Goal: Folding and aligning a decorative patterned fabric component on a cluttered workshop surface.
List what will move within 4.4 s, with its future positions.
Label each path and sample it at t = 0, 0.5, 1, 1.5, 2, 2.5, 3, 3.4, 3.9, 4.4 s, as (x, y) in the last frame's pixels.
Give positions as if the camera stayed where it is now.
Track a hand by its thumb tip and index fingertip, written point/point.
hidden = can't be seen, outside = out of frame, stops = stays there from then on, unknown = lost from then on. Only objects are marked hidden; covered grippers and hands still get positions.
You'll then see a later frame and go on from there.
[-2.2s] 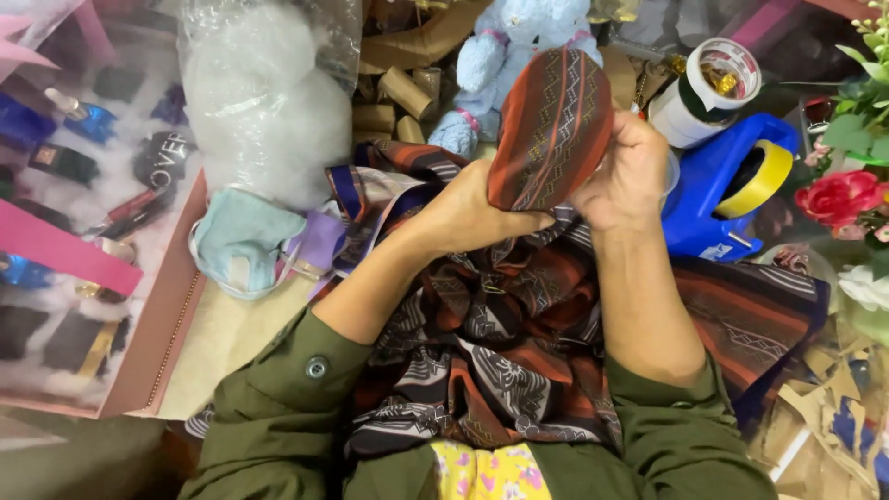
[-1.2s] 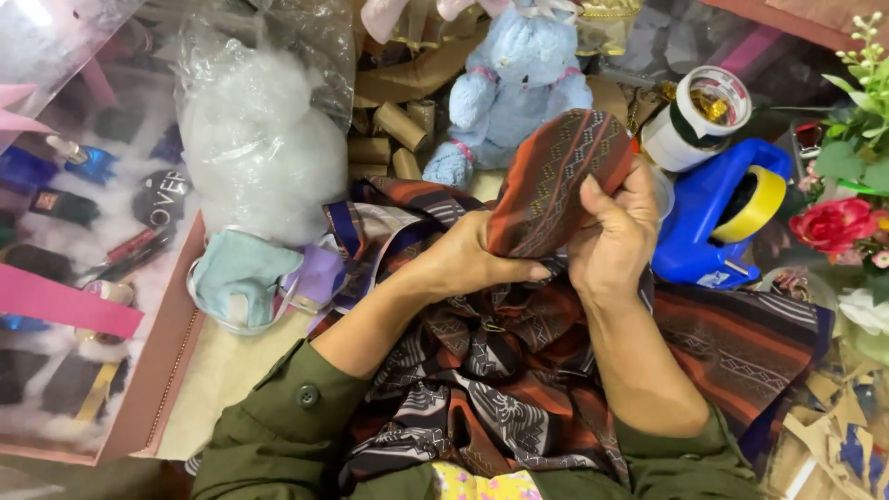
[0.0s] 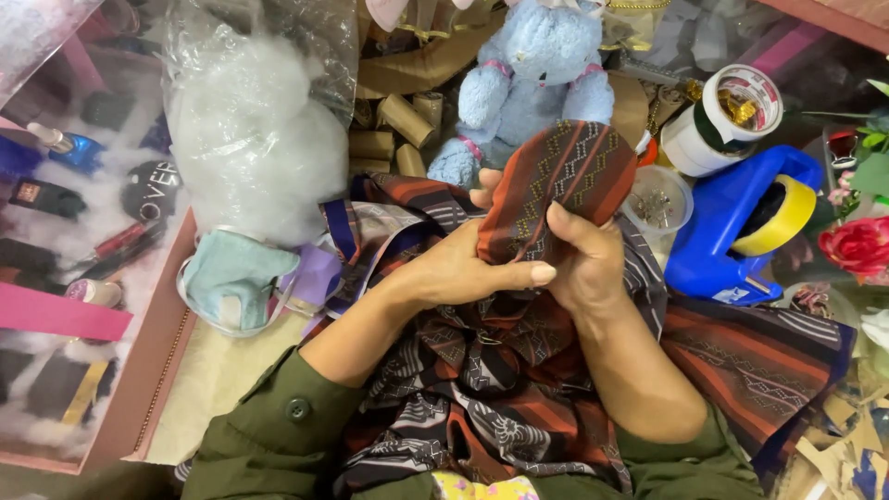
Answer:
red-brown patterned fabric with oval end: (551, 201) (559, 197) (570, 198) (577, 199) (569, 202) (541, 169) (552, 183) (577, 190) stops
left hand: (551, 275)/(549, 249) (557, 267)/(541, 277) (553, 282)/(530, 273) (558, 264)/(525, 290) (550, 274)/(520, 284) (534, 242)/(515, 258) (544, 252)/(519, 265) (543, 265)/(529, 286) (516, 203)/(547, 202) (520, 215)/(544, 209)
right hand: (549, 199)/(522, 163) (578, 175)/(538, 154) (597, 180)/(563, 144) (609, 182)/(580, 147) (691, 173)/(621, 97) (535, 203)/(528, 162) (542, 189)/(493, 170) (576, 199)/(537, 171) (591, 186)/(548, 158) (568, 193)/(522, 164)

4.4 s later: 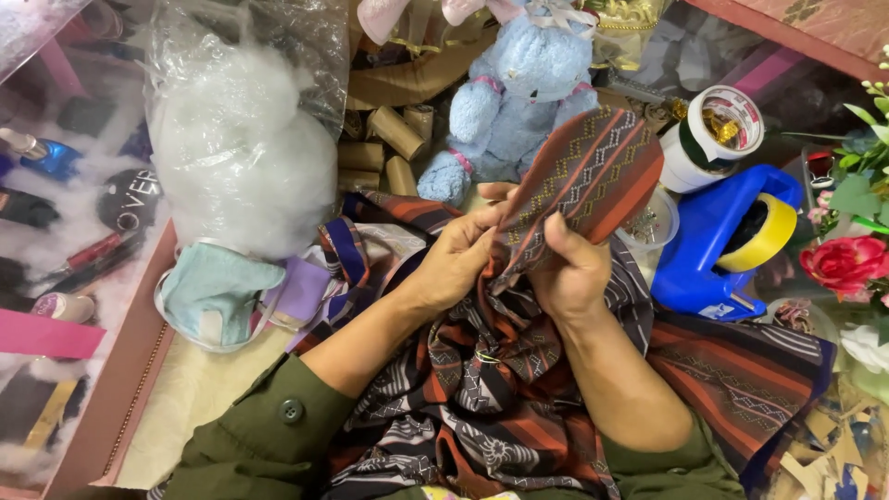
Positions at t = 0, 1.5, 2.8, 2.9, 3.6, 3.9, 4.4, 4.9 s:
red-brown patterned fabric with oval end: (569, 203) (597, 197) (525, 139) (528, 141) (504, 157) (506, 168) (490, 162) (533, 188)
left hand: (512, 228)/(537, 223) (527, 250)/(528, 256) (500, 193)/(504, 201) (500, 198)/(501, 205) (540, 253)/(523, 199) (538, 267)/(533, 219) (531, 229)/(528, 214) (551, 272)/(533, 284)
right hand: (561, 209)/(515, 178) (614, 198)/(622, 157) (495, 228)/(482, 187) (482, 231)/(471, 192) (502, 221)/(482, 190) (480, 240)/(466, 217) (462, 271)/(483, 252) (639, 207)/(636, 146)

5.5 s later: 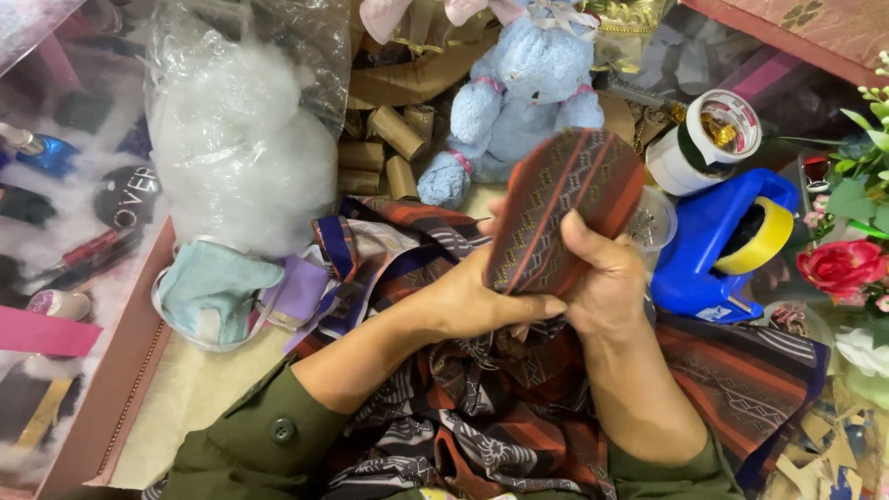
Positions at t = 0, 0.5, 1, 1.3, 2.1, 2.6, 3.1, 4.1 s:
red-brown patterned fabric with oval end: (561, 219) (591, 220) (589, 223) (589, 227) (579, 232) (598, 240) stops
left hand: (562, 309)/(538, 319) (559, 311)/(540, 334) (557, 299)/(551, 327) (567, 316)/(560, 335) (559, 320)/(536, 325) (556, 325)/(574, 331) (517, 235)/(555, 307) (561, 311)/(525, 328)
right hand: (568, 203)/(527, 177) (586, 196)/(622, 154) (577, 207)/(619, 164) (589, 211)/(621, 175) (624, 233)/(571, 143) (676, 227)/(606, 145) (701, 213)/(625, 132) (712, 216)/(603, 141)

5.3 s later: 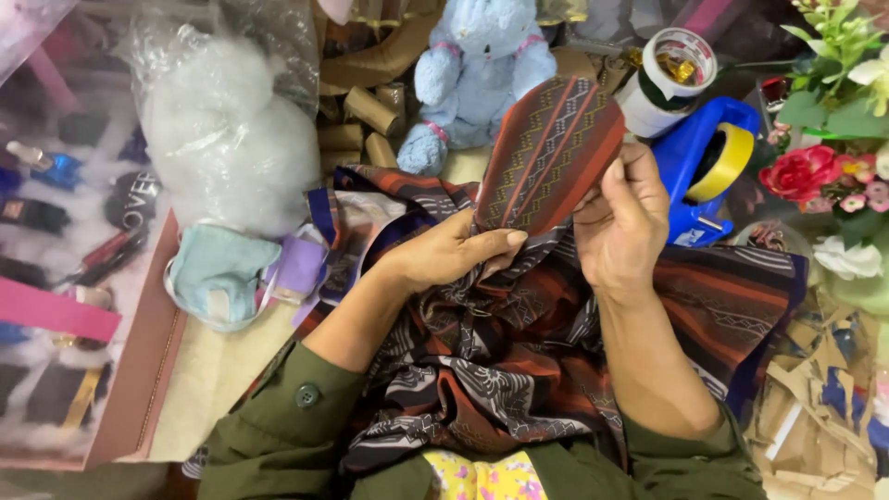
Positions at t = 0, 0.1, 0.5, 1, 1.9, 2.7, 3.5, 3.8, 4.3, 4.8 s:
red-brown patterned fabric with oval end: (545, 167) (542, 168) (545, 171) (543, 172) (553, 179) (546, 179) (534, 185) (543, 189) (562, 195) (604, 183)
left hand: (525, 233)/(501, 270) (524, 232)/(498, 270) (527, 232)/(502, 266) (525, 239)/(508, 269) (540, 227)/(525, 273) (530, 229)/(545, 252) (539, 244)/(557, 224) (533, 252)/(549, 228) (542, 251)/(564, 225) (515, 283)/(512, 277)
right hand: (618, 164)/(611, 163) (617, 165)/(611, 165) (622, 171)/(614, 168) (617, 167)/(610, 168) (599, 171)/(599, 154) (596, 156)/(593, 139) (588, 156)/(566, 142) (645, 153)/(609, 99) (602, 186)/(524, 125) (728, 163)/(607, 82)

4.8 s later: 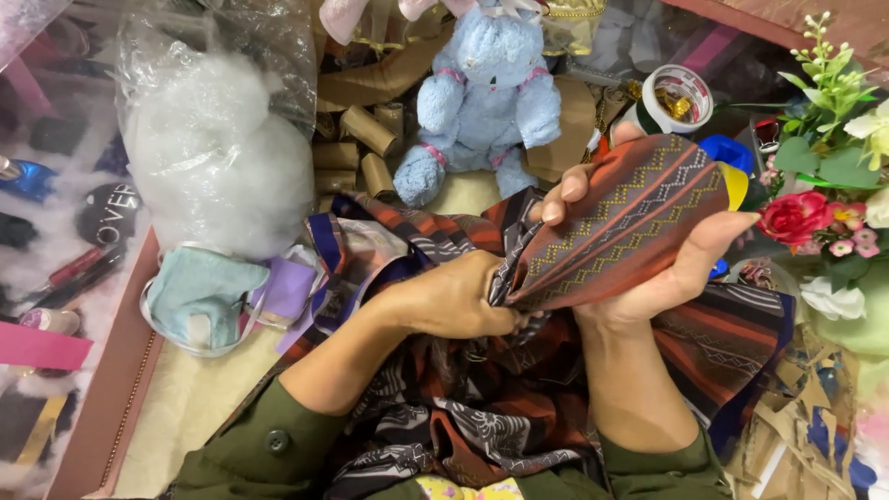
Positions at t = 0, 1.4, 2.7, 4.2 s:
red-brown patterned fabric with oval end: (611, 229) (607, 251) (593, 240) (573, 225)
left hand: (515, 321)/(512, 315) (580, 343)/(519, 170) (568, 332)/(553, 344) (551, 296)/(521, 325)
right hand: (742, 224)/(621, 132) (685, 274)/(593, 150) (704, 238)/(573, 156) (622, 203)/(555, 175)

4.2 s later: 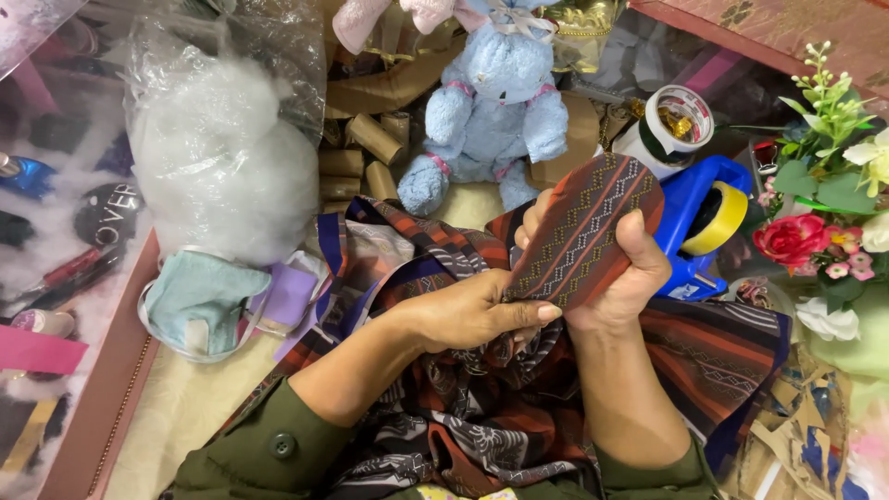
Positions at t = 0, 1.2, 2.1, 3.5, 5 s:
red-brown patterned fabric with oval end: (579, 240) (574, 240) (579, 245) (583, 229) (546, 200)
left hand: (555, 310)/(524, 338) (556, 310)/(529, 334) (554, 287)/(539, 329) (527, 272)/(534, 324) (524, 262)/(513, 291)
right hand: (630, 221)/(563, 191) (616, 191)/(618, 170) (654, 199)/(657, 184) (594, 212)/(625, 194) (589, 203)/(596, 180)

